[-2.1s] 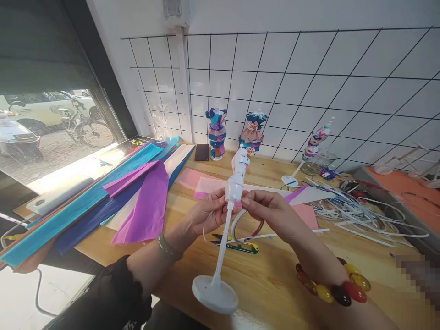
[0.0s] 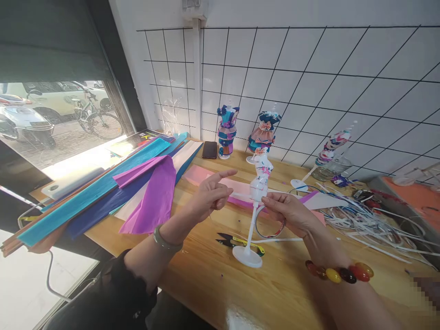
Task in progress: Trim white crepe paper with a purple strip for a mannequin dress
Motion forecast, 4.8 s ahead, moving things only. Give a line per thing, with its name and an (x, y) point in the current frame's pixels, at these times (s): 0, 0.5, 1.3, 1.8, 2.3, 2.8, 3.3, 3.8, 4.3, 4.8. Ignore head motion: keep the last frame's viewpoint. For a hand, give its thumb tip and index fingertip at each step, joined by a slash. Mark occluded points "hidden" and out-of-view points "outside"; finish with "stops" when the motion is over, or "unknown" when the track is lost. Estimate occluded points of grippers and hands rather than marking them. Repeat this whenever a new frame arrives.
small white mannequin on a stand: (257, 194) (257, 191) (246, 187) (242, 182) (240, 181) (243, 183) (246, 185) (247, 188) (249, 190) (253, 193)
thin white and purple paper strip: (269, 235) (265, 223) (251, 226) (246, 205) (246, 204) (246, 205) (246, 206) (248, 207) (250, 212) (252, 218)
left hand: (235, 190)/(236, 173) (260, 241)/(257, 188) (249, 196)/(249, 204) (243, 190)/(238, 201) (240, 189)/(242, 194) (241, 191)/(246, 197) (244, 193)/(250, 199) (243, 194)/(249, 201) (244, 198)/(250, 205) (246, 201)/(252, 209)
right hand: (262, 199)/(267, 208) (261, 192)/(263, 201) (250, 194)/(244, 194) (251, 193)/(251, 197) (253, 194)/(254, 200) (254, 193)/(253, 199) (254, 194)/(252, 199) (256, 196)/(254, 200) (256, 196)/(252, 202) (258, 199)/(255, 207)

